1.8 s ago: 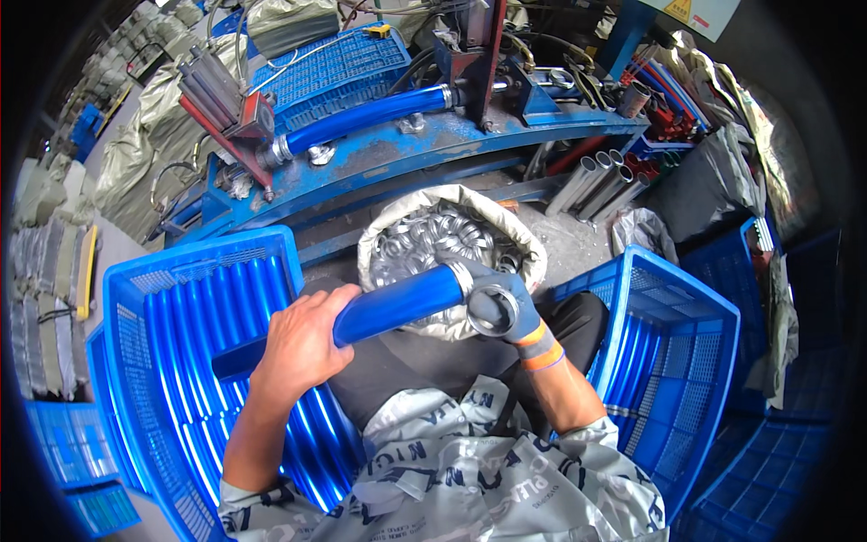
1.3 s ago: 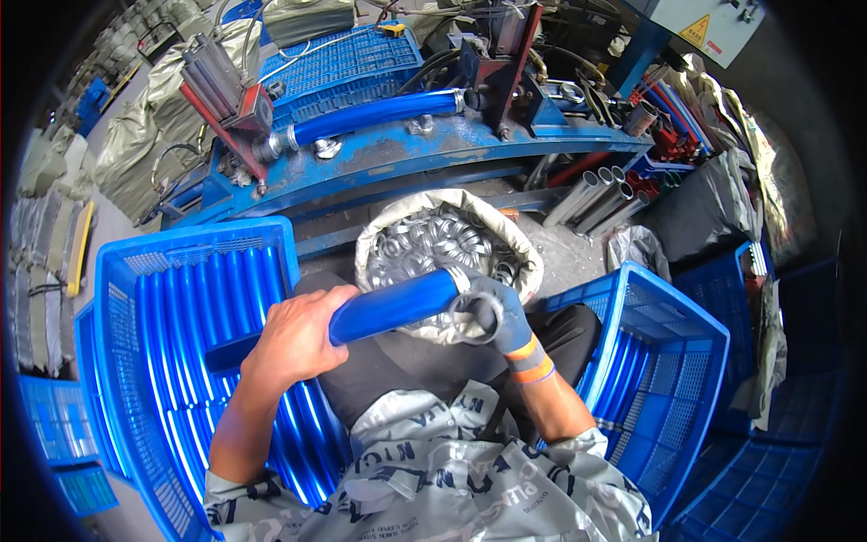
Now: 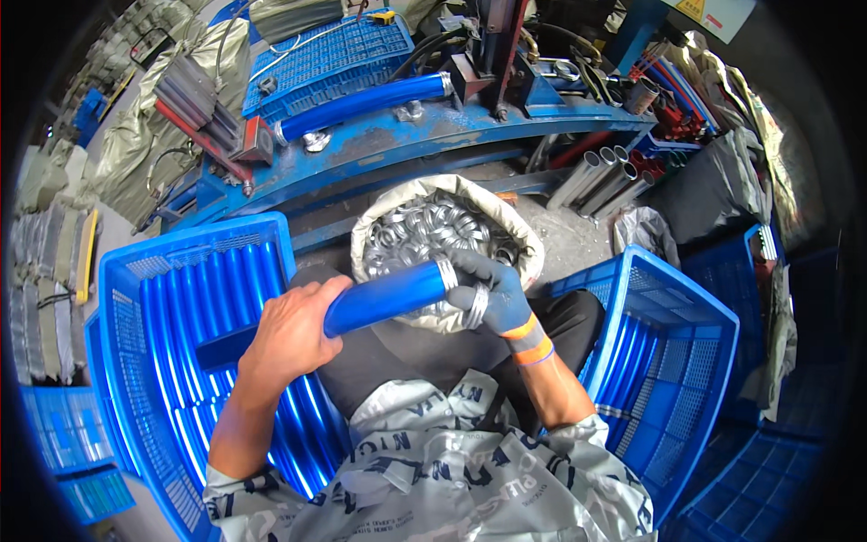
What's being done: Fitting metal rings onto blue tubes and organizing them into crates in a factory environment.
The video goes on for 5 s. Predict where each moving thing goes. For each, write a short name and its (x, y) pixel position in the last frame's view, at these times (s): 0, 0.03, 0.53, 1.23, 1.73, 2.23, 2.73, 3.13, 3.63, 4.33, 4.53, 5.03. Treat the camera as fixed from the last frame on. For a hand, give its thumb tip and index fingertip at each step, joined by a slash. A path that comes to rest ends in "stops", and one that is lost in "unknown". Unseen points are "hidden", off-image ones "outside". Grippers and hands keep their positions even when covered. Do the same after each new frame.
shiny blue tube: (363, 102) (363, 102) (363, 102) (363, 102) (363, 102) (362, 106) (678, 106) (700, 205) (638, 385) (556, 341) (580, 341) hidden
shiny blue tube: (329, 314) (330, 316) (327, 309) (326, 310) (309, 270) (272, 241) (349, 91) (354, 106) (362, 101) stops
silver metal ring: (446, 272) (446, 272) (195, 295) (195, 328) (206, 296) (177, 280) (258, 123) (267, 136) (278, 134) stops
silver metal ring: (477, 306) (477, 306) (472, 272) (452, 287) (404, 235) (363, 185) (441, 68) (441, 85) hidden hidden hidden (446, 83)
left hand: (332, 339)/(347, 293) (332, 337)/(347, 290) (267, 304)/(286, 284) (281, 315)/(294, 294) (263, 296)/(284, 273) (267, 285)/(273, 268) (348, 104)/(347, 115) (348, 112)/(349, 127) (297, 158)/(305, 157) (288, 271)/(272, 256) (300, 279)/(284, 262) (357, 251)/(329, 246)
right hand: (452, 302)/(447, 254) (454, 297)/(449, 252) (488, 273)/(464, 267) (451, 313)/(452, 259) (443, 220)/(437, 187) (390, 110)/(381, 86) (614, 176)/(625, 146) (663, 264)/(668, 240) (614, 402)/(634, 397) (538, 359)/(551, 364) (564, 344)/(573, 350) (512, 253)/(545, 230)

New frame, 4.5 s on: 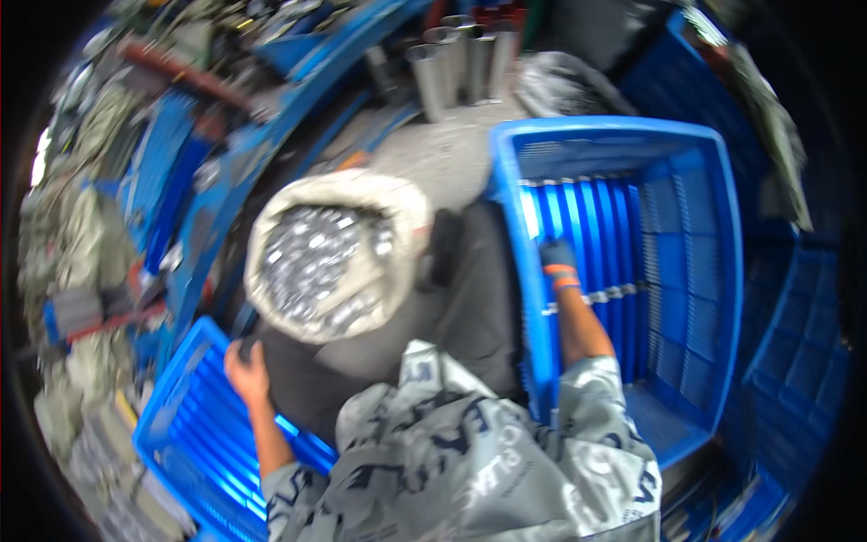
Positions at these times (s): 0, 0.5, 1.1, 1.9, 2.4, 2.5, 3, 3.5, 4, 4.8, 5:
shiny blue tube: hidden hidden hidden hidden hidden hidden hidden (304, 522) (242, 483) (269, 409) (260, 415)
white sack of metal rings: (337, 255) (350, 246) (344, 236) stops
left hand: (258, 347)/(240, 343) (290, 286)/(269, 297) (248, 264)/(253, 261) (254, 357)/(251, 347) (370, 476)/(359, 486) (370, 475)/(355, 484) (336, 483)/(318, 490) (308, 514)/(290, 524) (241, 469)/(218, 473) (285, 417)/(258, 383) (277, 420)/(249, 387)
right hand: (536, 242)/(551, 242) (400, 206)/(423, 156) (437, 182)/(447, 177) (405, 203)/(423, 167) (392, 214)/(393, 191) (393, 208)/(397, 189) (393, 182)/(394, 172) (416, 174)/(410, 165) (394, 216)/(382, 206) (351, 326)/(329, 296) (344, 349)/(325, 294)

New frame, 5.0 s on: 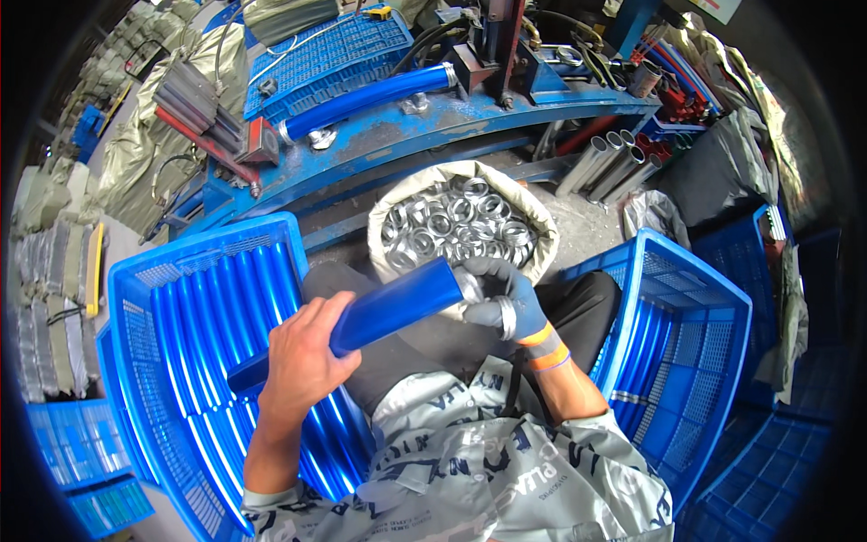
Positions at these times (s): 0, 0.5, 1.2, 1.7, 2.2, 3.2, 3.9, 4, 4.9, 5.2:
shiny blue tube: (367, 98) (367, 98) (367, 98) (367, 98) (367, 98) (367, 98) (367, 98) (367, 98) (652, 59) (697, 166)
shiny blue tube: (339, 333) (351, 334) (362, 320) (324, 297) (338, 299) (336, 295) (288, 259) (282, 234) (360, 99) (362, 105)
silver metal ring: (284, 131) (284, 131) (284, 131) (284, 131) (284, 131) (284, 131) (284, 131) (284, 131) (556, 153) (600, 246)
silver metal ring: (450, 75) (450, 75) (450, 75) (450, 75) (450, 75) (450, 75) (450, 75) (450, 75) outside (747, 79)
silver metal ring: (467, 285) (481, 296) (475, 276) (196, 325) (209, 341) (211, 334) (185, 311) (188, 292) (260, 130) (273, 135)
silver metal ring: (505, 318) (524, 325) (501, 286) (487, 265) (474, 255) (482, 252) (433, 217) (403, 202) (471, 96) (453, 97)
left hand: (352, 349)/(352, 300) (356, 350)/(362, 299) (380, 332)/(374, 286) (317, 290)/(320, 276) (295, 306)/(310, 285) (333, 294)/(333, 277) (282, 286)/(292, 264) (267, 275)/(282, 255) (352, 118)/(352, 126) (356, 107)/(356, 126)
right hand: (473, 319)/(468, 268) (490, 331)/(484, 249) (491, 290)/(479, 262) (510, 270)/(484, 262) (489, 273)/(483, 219) (468, 260)/(476, 213) (413, 224)/(420, 175) (393, 202)/(398, 155) (594, 125)/(604, 98) (649, 237)/(646, 203)

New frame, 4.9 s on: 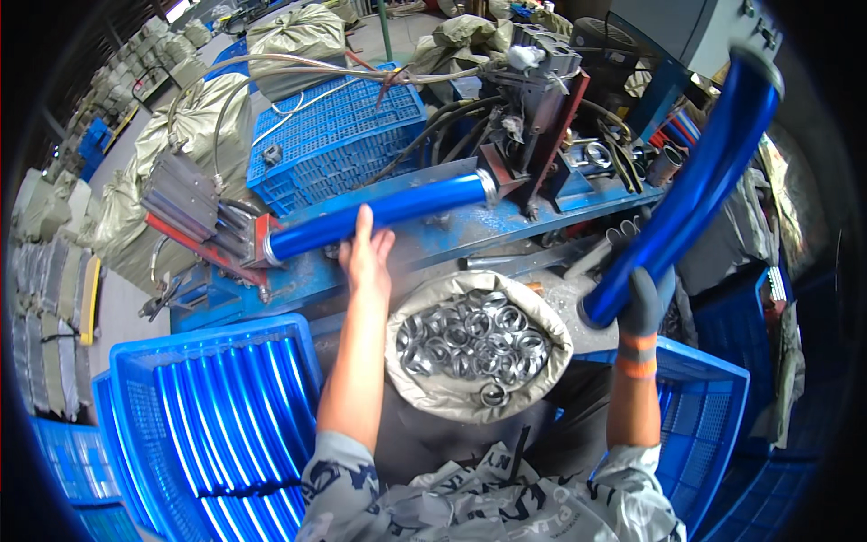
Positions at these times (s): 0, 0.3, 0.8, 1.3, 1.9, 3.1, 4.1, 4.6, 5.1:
shiny blue tube: (698, 196) (717, 299) (736, 396) (608, 431) hidden hidden hidden hidden hidden
shiny blue tube: hidden hidden hidden hidden hidden (269, 401) (386, 414) (387, 404) (379, 389)
silver metal ring: (593, 314) (622, 399) hidden hidden hidden hidden hidden hidden hidden
silver metal ring: (757, 68) (775, 190) hidden hidden hidden hidden hidden hidden hidden
silver metal ring: (270, 248) (282, 239) (280, 238) (294, 237) stops
silver metal ring: (488, 186) (465, 181) (461, 171) hidden hidden hidden (479, 182) stops
silver metal ring: hidden hidden hidden hidden hidden hidden (511, 367) (505, 364) (460, 302)
left hand: (366, 216)/(363, 219) (368, 196)/(366, 211) (352, 197)/(353, 203) (306, 250)/(306, 248) (328, 368)/(323, 360) (280, 397)/(253, 398) (362, 436)/(367, 393) (372, 421)/(375, 380) (385, 418)/(364, 377)
right hand: (628, 266)/(637, 224) (663, 367)/(662, 320) (689, 425)/(703, 405) (582, 456)/(599, 452) (627, 409)/(630, 406) (515, 335)/(519, 328) (514, 392)/(510, 350) (508, 387)/(502, 351) (534, 343)/(525, 313)

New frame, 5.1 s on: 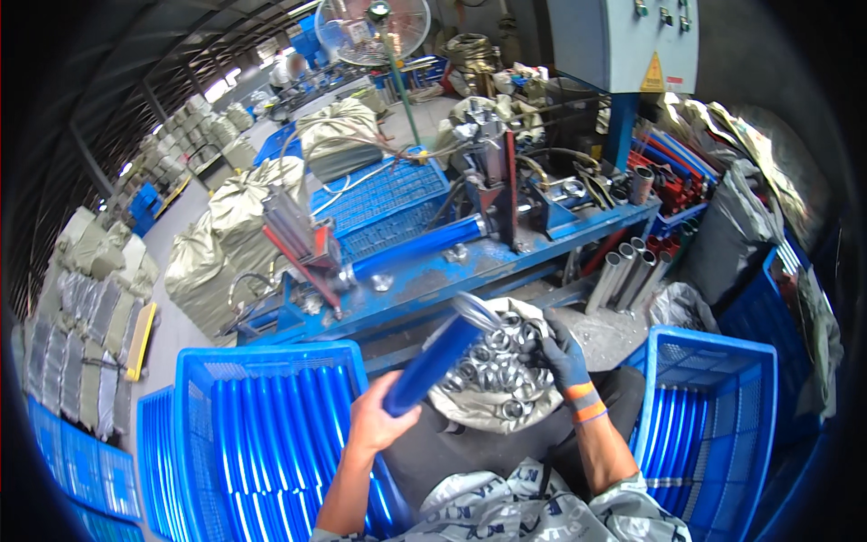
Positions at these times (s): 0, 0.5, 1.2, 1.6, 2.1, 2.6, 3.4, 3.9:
shiny blue tube: (415, 248) (415, 248) (415, 248) (415, 248) (415, 248) (414, 248) (744, 324) (672, 452)
shiny blue tube: (413, 383) (389, 394) (407, 388) (400, 387) (375, 365) (356, 369) (413, 250) (416, 247)
silver metal ring: (349, 274) (349, 274) (349, 274) (349, 274) (349, 274) (349, 272) (683, 414) hidden
silver metal ring: (481, 225) (481, 225) (481, 225) (481, 225) (481, 225) (484, 225) (773, 228) (684, 395)
silver metal ring: (475, 312) (301, 395) (319, 388) (304, 387) (303, 374) (271, 375) (342, 276) hidden
silver metal ring: hidden (529, 348) (508, 367) (498, 366) (442, 327) (428, 329) (479, 223) hidden
left hand: (417, 410)/(402, 375) (352, 399)/(362, 382) (380, 402)/(381, 384) (387, 400)/(385, 384) (342, 389)/(360, 370) (342, 392)/(353, 380) (410, 247)/(414, 260) (359, 303)/(359, 296)
right hand: (542, 344)/(535, 325) (547, 355)/(522, 334) (507, 388)/(507, 342) (504, 384)/(495, 349) (481, 291)/(477, 272) (452, 250)/(445, 227) (721, 391)/(730, 372) (655, 485)/(671, 481)

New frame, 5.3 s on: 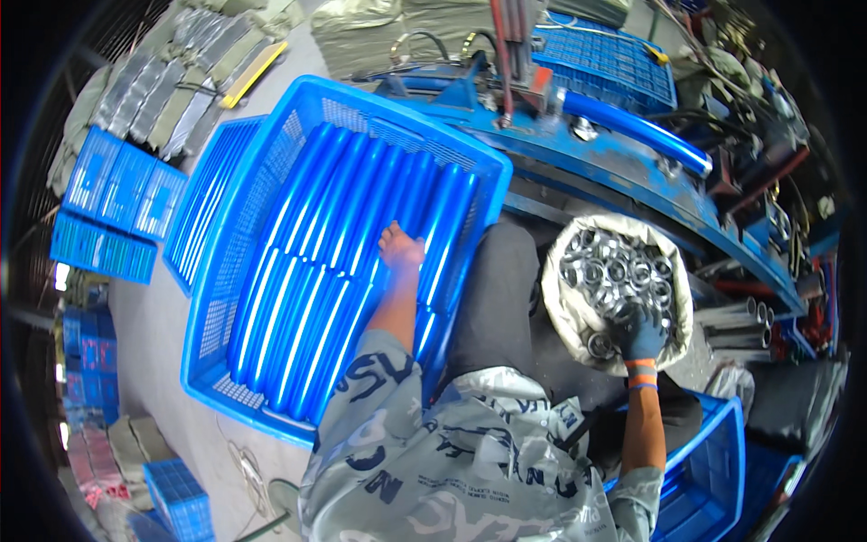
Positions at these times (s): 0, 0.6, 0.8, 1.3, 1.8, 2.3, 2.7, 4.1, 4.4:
shiny blue tube: (637, 129) (637, 129) (637, 129) (637, 129) (637, 129) (637, 129) (637, 129) (630, 111) (788, 118)
shiny blue tube: (409, 217) (449, 193) (539, 263) (546, 280) (546, 281) (520, 238) (545, 272) (518, 220) (618, 137)
silver metal ring: (559, 102) (559, 102) (559, 102) (559, 102) (559, 102) (559, 102) (559, 102) (548, 80) hidden
silver metal ring: hidden (645, 304) (654, 316) (650, 333) (638, 325) (412, 108) (427, 212) (408, 185) (520, 87)
silver metal ring: hidden hidden hidden hidden hidden hidden (644, 324) (618, 252) (702, 190)
left hand: (417, 239)/(389, 223) (458, 221)/(447, 189) (512, 268)/(539, 233) (512, 284)/(554, 253) (516, 285)/(555, 255) (527, 255)/(529, 221) (509, 254)/(523, 244) (492, 216)/(501, 208) (611, 132)/(602, 127)
right hand: (618, 328)/(638, 301) (658, 315)/(641, 305) (662, 332)/(655, 310) (637, 355)/(670, 301) (631, 343)/(651, 303) (620, 332)/(624, 330) (647, 337)/(639, 323) (656, 134)/(659, 108) (765, 205)/(800, 171)

